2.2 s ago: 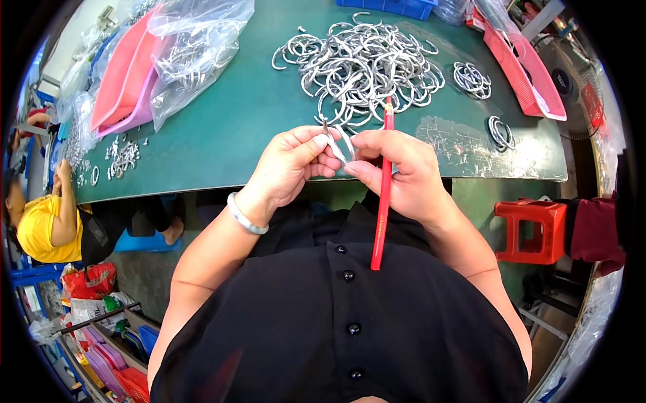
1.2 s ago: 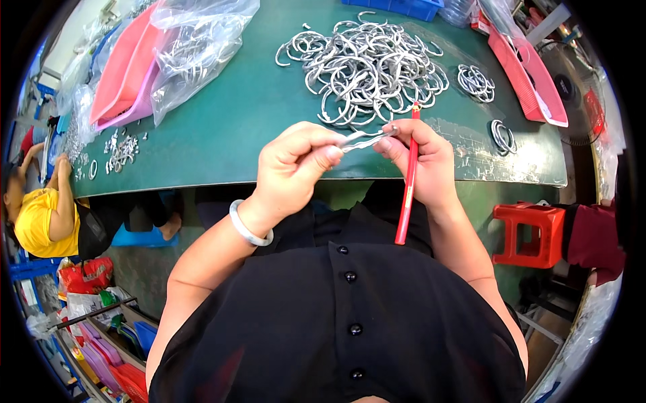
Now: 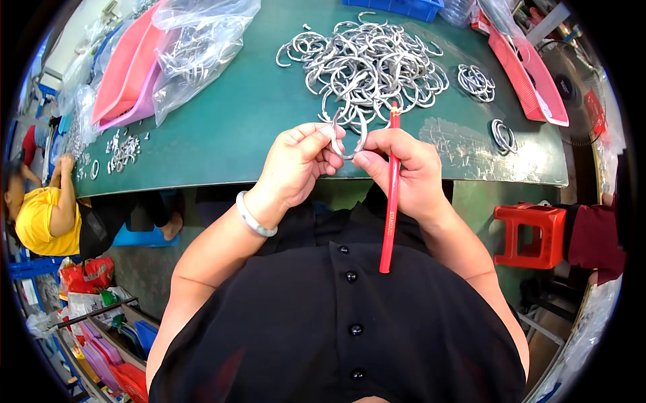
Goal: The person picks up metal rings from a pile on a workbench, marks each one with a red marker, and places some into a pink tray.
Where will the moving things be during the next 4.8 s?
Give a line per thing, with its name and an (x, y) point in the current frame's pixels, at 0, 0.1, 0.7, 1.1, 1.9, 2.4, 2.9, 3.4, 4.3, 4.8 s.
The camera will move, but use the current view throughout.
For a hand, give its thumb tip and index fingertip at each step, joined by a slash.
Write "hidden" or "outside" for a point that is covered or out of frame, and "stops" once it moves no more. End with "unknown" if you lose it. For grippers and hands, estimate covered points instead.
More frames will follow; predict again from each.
red marker pencil: (391, 188) (390, 189) (395, 187) (398, 187) (483, 169) (506, 156) (374, 94) (384, 86) (396, 139) (372, 168)
open silver metal ring: (349, 135) (350, 136) (336, 130) (338, 130) (467, 132) (492, 144) stops
open silver metal ring: hidden hidden hidden hidden hidden hidden hidden hidden (344, 83) (321, 112)
left hand: (327, 129)/(340, 134) (330, 132)/(342, 136) (330, 133)/(344, 137) (330, 134)/(343, 137) (328, 136)/(340, 139) (327, 140)/(338, 138) (329, 141)/(339, 138) (330, 140)/(341, 138) (311, 114)/(325, 105) (291, 119)/(299, 125)
right hand: (360, 159)/(365, 146) (359, 158)/(364, 145) (367, 152)/(371, 142) (369, 153)/(373, 143) (485, 137)/(487, 129) (507, 140)/(515, 138) (376, 86)/(362, 74) (381, 75)/(376, 72) (354, 102)/(355, 103) (338, 138)/(336, 118)

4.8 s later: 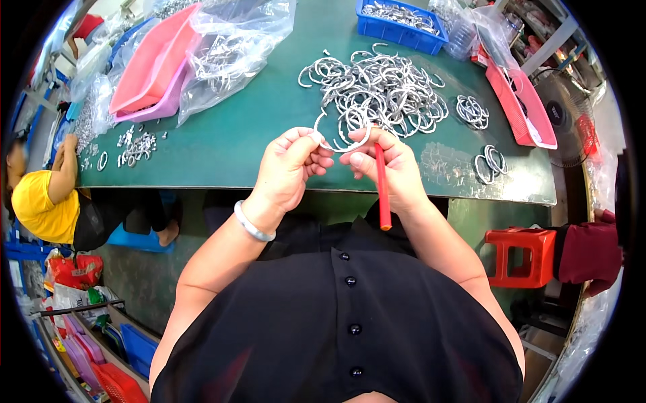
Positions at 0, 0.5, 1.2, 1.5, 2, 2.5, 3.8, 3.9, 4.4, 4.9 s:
red marker pencil: (383, 181) (404, 178) (432, 196) (416, 195) (409, 198) (412, 195) (419, 199) (421, 200) (415, 206) (405, 207)
open silver metal ring: (342, 130) (341, 143) (343, 162) (343, 163) (344, 163) (343, 164) (364, 177) (365, 177) (353, 174) (347, 169)
left hand: (315, 133)/(321, 140) (314, 140)/(317, 149) (329, 156)/(326, 161) (329, 157)/(327, 162) (329, 158)/(328, 164) (328, 158)/(327, 163) (335, 183)/(340, 177) (335, 183)/(340, 176) (330, 176)/(334, 167) (330, 165)/(336, 158)
right hand: (355, 154)/(354, 136) (371, 151)/(363, 143) (399, 159)/(385, 148) (379, 182)/(384, 181) (373, 187)/(379, 187) (375, 184)/(381, 185) (387, 176)/(394, 161) (389, 176)/(395, 162) (381, 178)/(389, 165) (370, 183)/(377, 167)

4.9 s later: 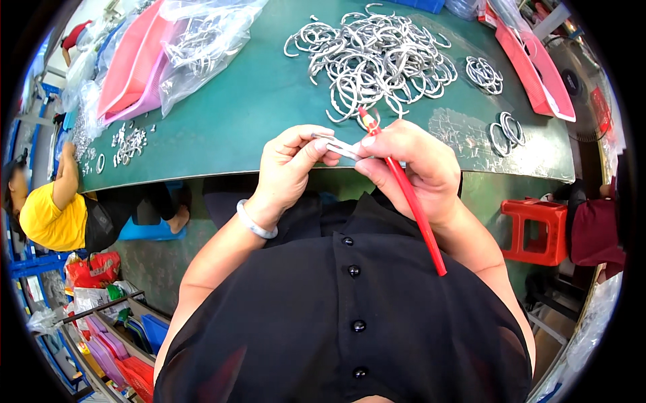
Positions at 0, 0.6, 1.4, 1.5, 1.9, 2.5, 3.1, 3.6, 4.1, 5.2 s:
red marker pencil: (407, 191) (404, 190) (511, 92) (517, 83) (487, 90) (376, 134) (460, 71) (470, 100) (492, 106) (441, 136)
open silver metal ring: (338, 146) (301, 136) (489, 61) (500, 72) hidden hidden hidden hidden hidden hidden
open silver metal ring: hidden hidden hidden hidden hidden hidden hidden hidden (379, 116) (353, 115)
left hand: (322, 141)/(329, 132) (320, 120)/(328, 129) (315, 118)/(325, 118) (319, 119)/(329, 118) (315, 120)/(324, 117) (316, 120)/(323, 115) unknown
right hand: (364, 162)/(369, 144) (361, 161)/(359, 149) (487, 57)/(489, 50) (498, 65)/(499, 59) (462, 52)/(464, 49) (361, 118)/(357, 111) (415, 53)/(412, 44) (423, 72)/(425, 60) (448, 79)/(446, 64) (393, 106)/(398, 92)

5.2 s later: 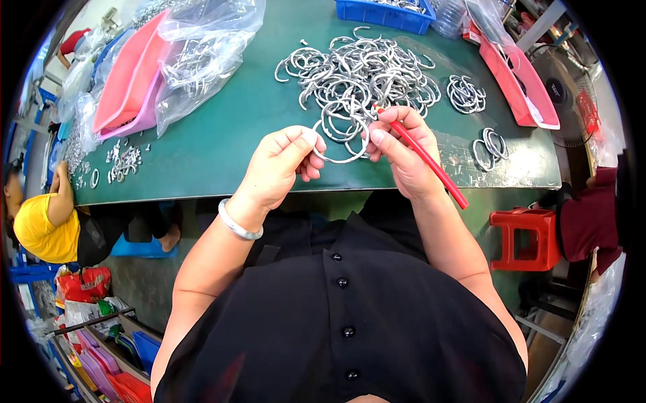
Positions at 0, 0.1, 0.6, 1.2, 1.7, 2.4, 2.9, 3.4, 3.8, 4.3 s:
red marker pencil: (423, 157) (423, 161) (420, 179) (404, 194) (416, 177) (407, 200) (395, 209) (391, 209) (397, 206) (402, 200)
open silver metal ring: (340, 140) (341, 139) (354, 152) (334, 156) (339, 144) (326, 164) stops
left hand: (311, 132)/(321, 148) (315, 138)/(323, 147) (324, 161)/(330, 149) (307, 155)/(308, 143) (307, 147)/(312, 145) (307, 156)/(304, 156) (305, 153)/(305, 152) unknown
right hand: (377, 130)/(383, 117) (374, 137)/(383, 120) (380, 153)/(394, 133) (370, 162)/(378, 156) (374, 146)/(380, 127) (367, 187)/(369, 180) (355, 196)/(364, 191) (353, 196)/(361, 190) (358, 193)/(366, 192) (362, 185)/(368, 183)

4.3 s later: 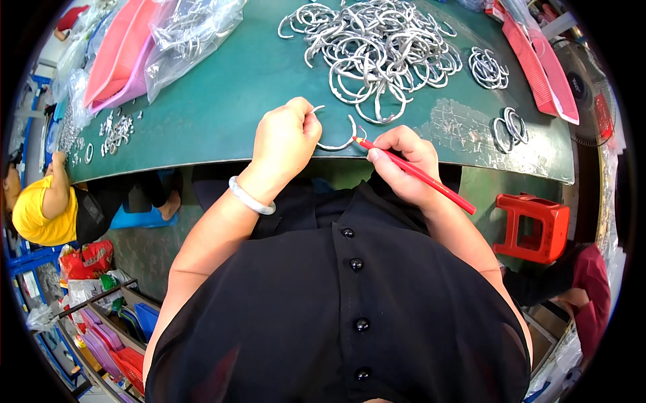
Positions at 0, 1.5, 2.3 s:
red marker pencil: (416, 174) (428, 168) (448, 156)
open silver metal ring: (333, 128) (325, 77) (447, 26)
left hand: (309, 115)/(308, 113) (349, 60)/(353, 67) (471, 20)/(460, 16)
right hand: (372, 153)/(379, 152) (386, 148)/(382, 148) (409, 137)/(409, 138)

